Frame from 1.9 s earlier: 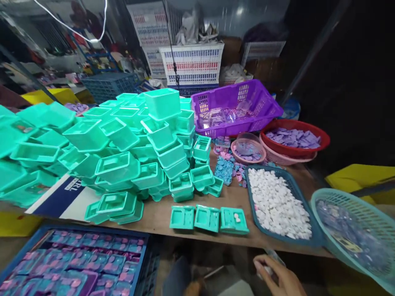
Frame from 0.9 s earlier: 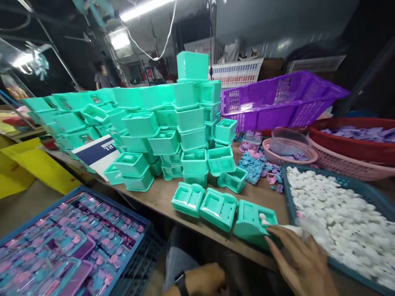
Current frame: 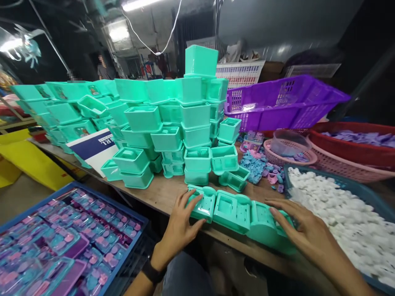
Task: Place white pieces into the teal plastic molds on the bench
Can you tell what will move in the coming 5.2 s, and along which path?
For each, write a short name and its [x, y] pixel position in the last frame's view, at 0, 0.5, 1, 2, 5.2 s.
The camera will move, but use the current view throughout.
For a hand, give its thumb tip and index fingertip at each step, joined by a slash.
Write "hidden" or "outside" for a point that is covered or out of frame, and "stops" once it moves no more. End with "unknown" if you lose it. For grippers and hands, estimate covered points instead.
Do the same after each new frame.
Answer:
teal plastic mold: [232, 211] [232, 211] [232, 211] [224, 201] [236, 212]
teal plastic mold: [201, 203] [202, 204] [202, 204] [190, 201] [203, 196]
teal plastic mold: [224, 158] [224, 158] [224, 158] [224, 158] [166, 181]
small clear plastic bag: [295, 200] [317, 229] [293, 199] [252, 185] hidden
left hand: [202, 217]/[203, 196] [203, 219]/[197, 187] [204, 218]/[199, 192] [191, 215]/[182, 195] [189, 189]/[194, 183]
right hand: [273, 212]/[264, 206] [297, 221]/[287, 215] [270, 217]/[253, 205] [242, 205]/[232, 204] unknown

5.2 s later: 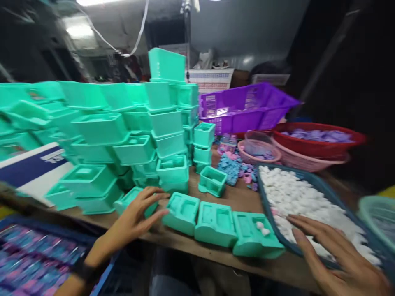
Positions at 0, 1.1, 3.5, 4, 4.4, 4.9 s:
teal plastic mold: [133, 202] [148, 205] stops
small white plastic piece: hidden [333, 219] [187, 212] stops
left hand: [164, 206]/[170, 197] [272, 204]/[279, 203] [294, 254]/[301, 246] [297, 260]/[301, 261] [310, 266]/[315, 256] [340, 251]/[349, 250]

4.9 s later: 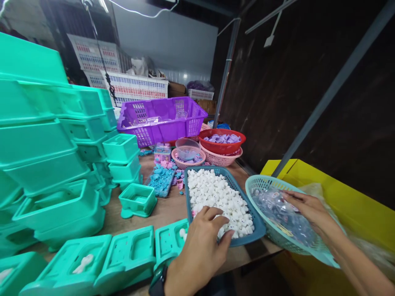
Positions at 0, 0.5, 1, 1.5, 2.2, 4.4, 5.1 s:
pale green basket of plastic bags: [290, 216] [290, 216] [290, 216] [290, 216] [290, 216] hidden [248, 169]
blue tray of white pieces: [220, 203] [220, 203] [220, 203] [220, 203] [220, 203] [244, 215] [255, 217]
bunch of clear plastic packets: [285, 210] [225, 199] [203, 190] [223, 211] [253, 227] stops
small clear packet of parts: hidden hidden [226, 186] [241, 192] [187, 239] hidden [272, 169]
left hand: [227, 229]/[232, 226] [233, 185]/[224, 185] [205, 178]/[198, 180] [217, 198]/[215, 179] [183, 226]/[179, 223] [236, 257]/[235, 251] [280, 281]/[255, 238]
right hand: [281, 193]/[279, 195] [227, 190]/[226, 186] [224, 183]/[224, 181] [236, 181]/[238, 179] [203, 251]/[188, 239] unknown

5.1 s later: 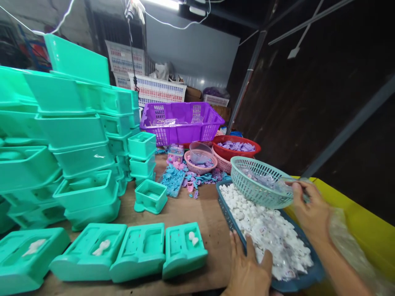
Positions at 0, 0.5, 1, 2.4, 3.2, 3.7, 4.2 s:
teal plastic mold: [185, 248] [192, 247] [195, 246] [186, 243] [182, 241] [203, 220] [204, 222]
teal plastic mold: [139, 251] [139, 251] [139, 251] [139, 251] [139, 251] [139, 251] [148, 251]
blue tray of white pieces: [267, 233] [253, 233] stops
small clear packet of parts: [290, 185] [225, 224] [208, 233] [207, 235] [211, 228] hidden hidden
left hand: outside/[265, 255] [201, 260]/[201, 228] [202, 265]/[196, 222] [210, 255]/[200, 210] [183, 267]/[199, 255] [212, 242]/[217, 220] [143, 271]/[154, 225]
right hand: [293, 185]/[287, 184] [229, 221]/[230, 221] [207, 227]/[212, 234] [206, 224]/[208, 234] [194, 252]/[186, 237] [263, 238]/[262, 225] [255, 217]/[258, 214]

